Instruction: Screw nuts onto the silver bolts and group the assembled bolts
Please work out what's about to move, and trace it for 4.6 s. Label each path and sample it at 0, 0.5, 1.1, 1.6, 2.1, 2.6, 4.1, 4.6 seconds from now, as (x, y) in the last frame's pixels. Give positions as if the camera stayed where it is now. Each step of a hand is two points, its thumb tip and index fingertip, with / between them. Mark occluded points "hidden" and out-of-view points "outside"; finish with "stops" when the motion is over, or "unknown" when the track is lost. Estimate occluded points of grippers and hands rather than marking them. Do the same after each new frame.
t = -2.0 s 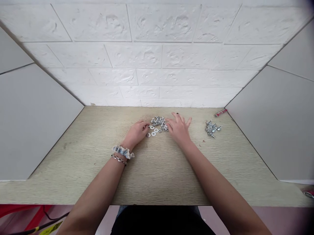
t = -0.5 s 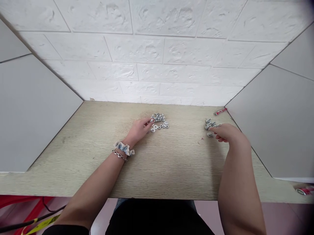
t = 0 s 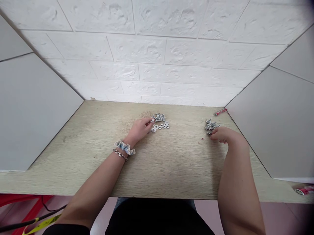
silver bolt: (153, 121) (150, 119) (145, 115) (146, 115) (149, 117) (149, 117) (157, 123) (156, 123)
flat silver washer: hidden (148, 131) (148, 131) (148, 134) (149, 133) (151, 134) (157, 122) (157, 122)
left hand: (154, 123)/(155, 124) (152, 120)/(152, 123) (147, 116)/(146, 121) (148, 117)/(148, 120) (151, 119)/(151, 121) (151, 119)/(150, 123) (158, 126)/(157, 131) (158, 126)/(157, 131)

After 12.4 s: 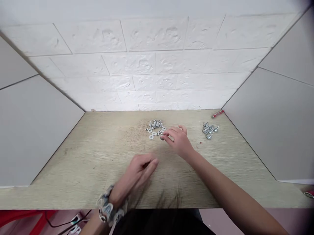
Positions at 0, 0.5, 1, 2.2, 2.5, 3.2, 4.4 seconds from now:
silver bolt: (164, 137) (161, 137) (156, 135) (159, 139) stops
small silver nut: hidden hidden (165, 134) (161, 138) stops

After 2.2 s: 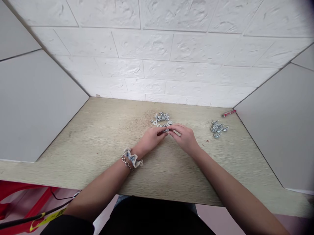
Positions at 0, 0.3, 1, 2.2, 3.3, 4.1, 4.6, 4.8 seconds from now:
right hand: (170, 131)/(166, 129) (170, 132)/(166, 130) (170, 133)/(167, 130) (169, 132)/(166, 129) (169, 132)/(178, 142) (172, 132)/(171, 132) (170, 132)/(177, 140) (171, 133)/(172, 132)

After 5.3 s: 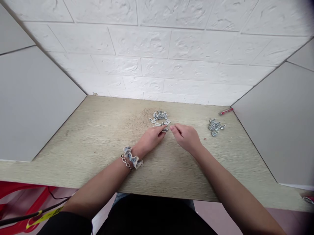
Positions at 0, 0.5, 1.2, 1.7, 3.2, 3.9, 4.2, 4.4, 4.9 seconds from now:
right hand: (171, 128)/(174, 134) (169, 129)/(172, 134) (171, 127)/(173, 133) (171, 127)/(174, 138) (167, 130)/(169, 135) (168, 130)/(168, 131) (168, 129)/(170, 136) (168, 132)/(166, 130) (167, 132)/(167, 131)

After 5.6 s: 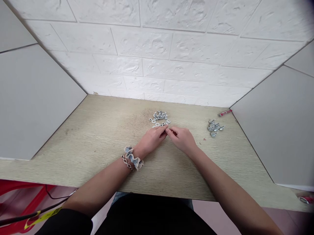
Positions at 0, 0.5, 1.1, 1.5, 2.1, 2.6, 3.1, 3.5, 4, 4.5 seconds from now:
silver bolt: (166, 131) (167, 130) (167, 130) (168, 130) (166, 130) (168, 129) (167, 130) (167, 131) (167, 131) (186, 127)
right hand: (167, 131)/(167, 134) (168, 132)/(167, 130) (167, 133)/(167, 131) (168, 132)/(166, 132) (167, 131)/(168, 135) (167, 132)/(166, 130) (167, 134)/(166, 129) (167, 133)/(166, 130) (166, 133)/(166, 131) (186, 126)/(186, 128)

